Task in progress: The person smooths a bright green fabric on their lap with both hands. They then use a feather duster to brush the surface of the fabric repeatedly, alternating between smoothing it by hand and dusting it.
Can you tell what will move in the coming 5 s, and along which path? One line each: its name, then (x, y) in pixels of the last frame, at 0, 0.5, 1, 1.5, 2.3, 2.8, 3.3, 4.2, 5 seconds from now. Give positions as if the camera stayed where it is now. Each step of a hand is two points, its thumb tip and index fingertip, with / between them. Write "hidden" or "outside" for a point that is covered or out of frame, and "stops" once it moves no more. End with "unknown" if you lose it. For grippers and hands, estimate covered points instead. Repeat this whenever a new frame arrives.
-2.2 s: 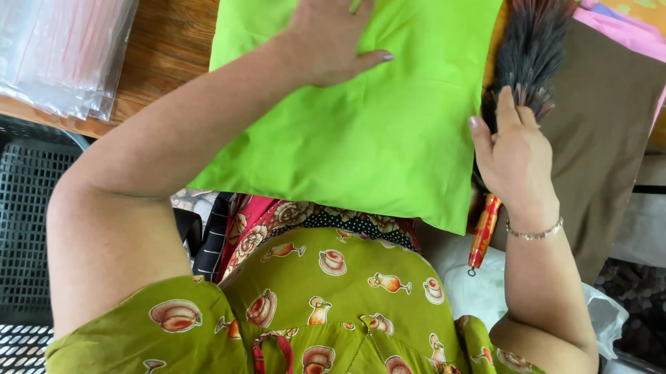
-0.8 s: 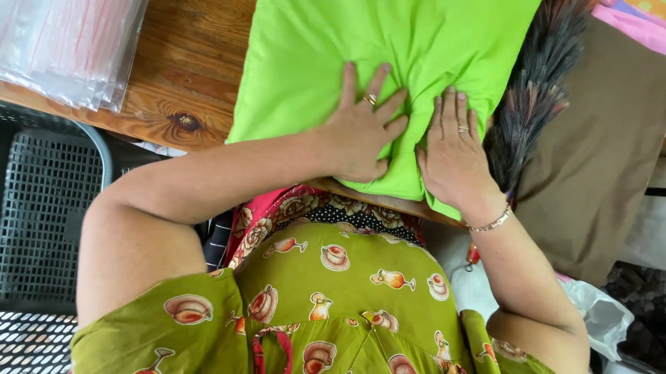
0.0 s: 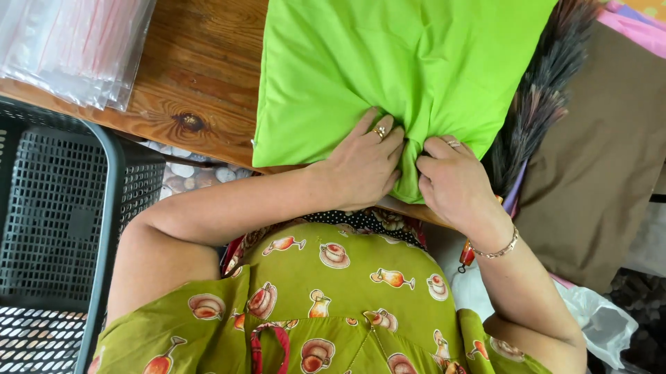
bright green fabric cushion: (393, 62) (390, 57) (383, 55) (382, 53) (380, 70) (376, 87) (374, 86) (373, 84) (379, 82)
left hand: (397, 173)/(397, 144) (382, 184)/(397, 150) (403, 182)/(420, 142) (390, 129)/(398, 132) (359, 165)/(367, 165) (424, 29)/outside (435, 34)/outside (423, 39)/outside (433, 13)/outside
right hand: (421, 176)/(423, 170) (413, 186)/(417, 171) (430, 160)/(429, 148) (420, 153)/(428, 117) (465, 131)/(464, 104) (440, 51)/(452, 25) (457, 38)/(447, 29) (432, 41)/(448, 7) (481, 29)/(517, 22)

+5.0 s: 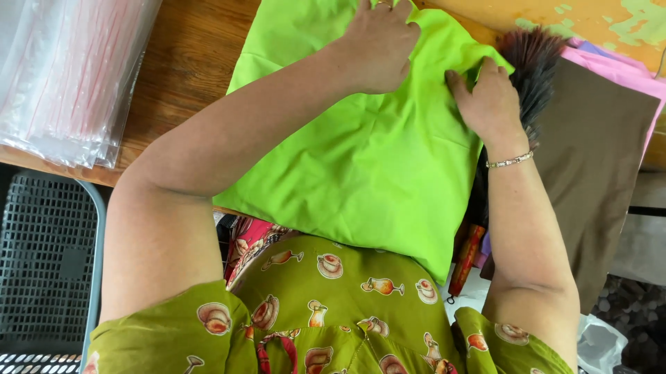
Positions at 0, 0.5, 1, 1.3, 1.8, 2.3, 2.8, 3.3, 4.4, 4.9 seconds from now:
bright green fabric cushion: (359, 123) (352, 123) (364, 124) (371, 117) (374, 115) (374, 106) (380, 108) (380, 110) (380, 102) (374, 99)
left hand: (405, 63)/(404, 40) (418, 52)/(425, 31) unknown
right hand: (451, 72)/(485, 64) (442, 85)/(442, 68) (481, 80)/(521, 58) (408, 134)/(419, 100) (413, 125)/(426, 109) (441, 154)/(452, 144) (436, 176)/(432, 159) (430, 195)/(430, 193) (380, 215)/(391, 183) (409, 207)/(401, 195)

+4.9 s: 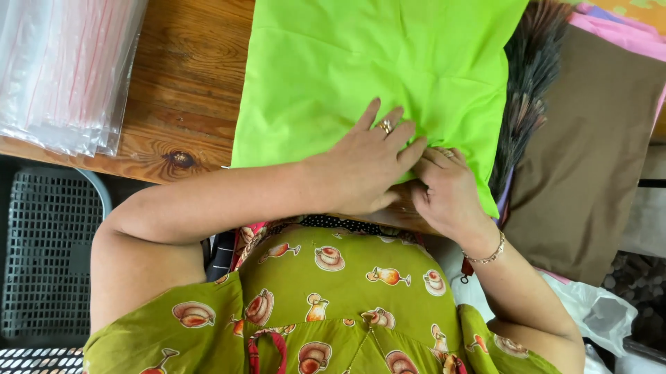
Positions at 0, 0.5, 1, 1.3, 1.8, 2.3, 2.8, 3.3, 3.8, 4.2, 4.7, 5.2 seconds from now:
bright green fabric cushion: (377, 73) (376, 83) (370, 110) (369, 106) (370, 103) (365, 105) (361, 107) (369, 98) (371, 93) (377, 98) (371, 105) (371, 93)
left hand: (397, 194)/(424, 137) (371, 197)/(388, 191) (407, 65)/(407, 18) (404, 71)/(406, 24) (410, 69)/(413, 18) (403, 67)/(402, 4) (400, 72)/(397, 25) (392, 65)/outside (394, 42)/outside (405, 114)/(406, 53) (349, 85)/(339, 53) (375, 145)/(373, 60)
right hand: (416, 184)/(407, 171) (424, 170)/(430, 155) (447, 120)/(431, 98) (441, 103)/(437, 77) (469, 43)/(460, 37) (430, 59)/(432, 65) (423, 57)/(427, 53) (403, 46)/(386, 24) (373, 85)/(362, 48) (393, 168)/(393, 124) (465, 144)/(464, 117) (469, 195)/(483, 180)

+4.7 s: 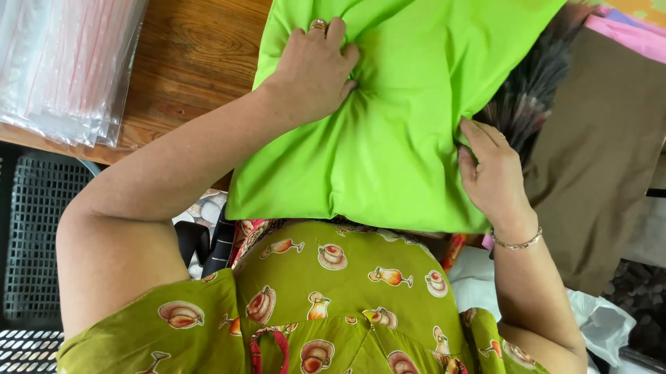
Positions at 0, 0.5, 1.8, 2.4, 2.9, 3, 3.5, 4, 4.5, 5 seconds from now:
bright green fabric cushion: (375, 104) (375, 93) (382, 117) (394, 109) (366, 107) (374, 98) (367, 110) (370, 109) (349, 96) (354, 102)
feather duster: (517, 114) (520, 120) (472, 101) (438, 131) (450, 125) (508, 94) (512, 86) (507, 87) (498, 86) (470, 101)
left hand: (354, 83)/(344, 50) (377, 146)/(378, 59) (393, 172)/(400, 118) (383, 155)/(373, 92) (371, 115)/(375, 83) (373, 123)/(377, 48) (372, 167)/(336, 142) (392, 122)/(364, 36) (364, 68)/(307, 77) (362, 93)/(314, 26)
right hand: (470, 148)/(470, 120) (471, 200)/(486, 185) (503, 179)/(501, 146) (500, 184)/(494, 154) (499, 180)/(494, 156) (530, 170)/(531, 141) (530, 167)/(528, 131) (516, 172)/(521, 140) (510, 172)/(510, 140) (500, 177)/(496, 147)

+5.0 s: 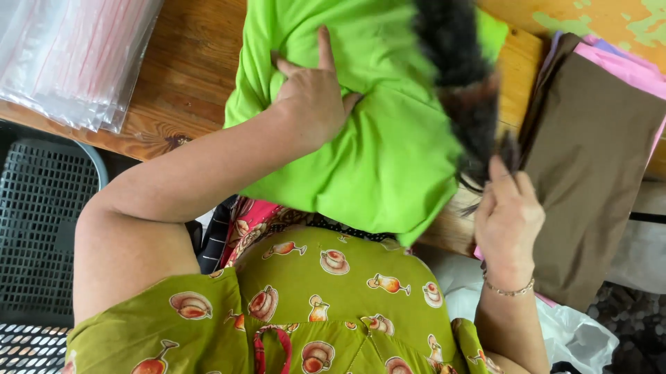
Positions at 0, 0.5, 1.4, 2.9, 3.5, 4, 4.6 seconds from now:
bright green fabric cushion: (359, 104) (364, 113) (357, 107) (407, 120) (381, 100) (386, 100) (377, 93)
feather duster: (470, 109) (426, 123) (492, 107) (448, 120) (405, 141) (446, 119) (517, 94)
left hand: (367, 95)/(325, 28) (388, 121)/(385, 52) (393, 102)/(358, 17) (365, 128)/(362, 102) (372, 174)/(366, 117) (388, 174)/(385, 104) (375, 128)/(362, 58)
right hand: (495, 185)/(492, 156) (475, 193)/(469, 161) (505, 196)/(504, 162) (486, 198)/(481, 167) (454, 195)/(448, 171) (476, 191)/(475, 163) (524, 166)/(524, 139)

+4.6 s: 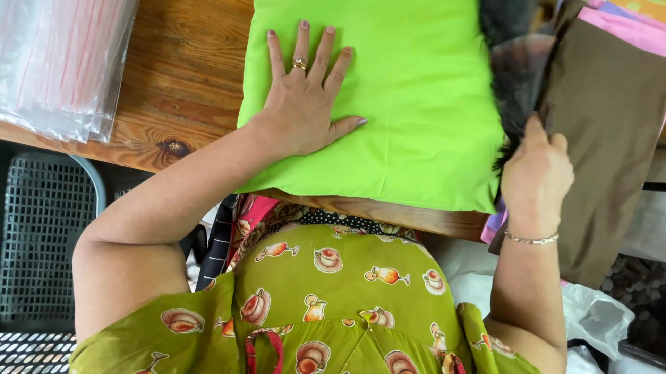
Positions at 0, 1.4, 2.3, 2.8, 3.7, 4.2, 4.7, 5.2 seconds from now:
bright green fabric cushion: (369, 83) (324, 85) (333, 99) (330, 95) (488, 117) (402, 104) (386, 98) (364, 106)
feather duster: (517, 73) (445, 99) (523, 103) (528, 115) (528, 115) (528, 115) (535, 105) (477, 121)
left hand: (369, 120)/(351, 47) (357, 120)/(347, 80) (361, 162)/(384, 153) (423, 105)/(374, 107) (435, 88)/(436, 97) (340, 45)/outside (373, 129)/(382, 78) (367, 167)/(350, 104)
right hand: (528, 148)/(527, 120) (493, 169)/(487, 138) (468, 142)/(493, 111) (445, 120)/(450, 124) (530, 134)/(520, 118) (542, 124)/(548, 115) (513, 174)/(531, 151) (504, 183)/(512, 163)

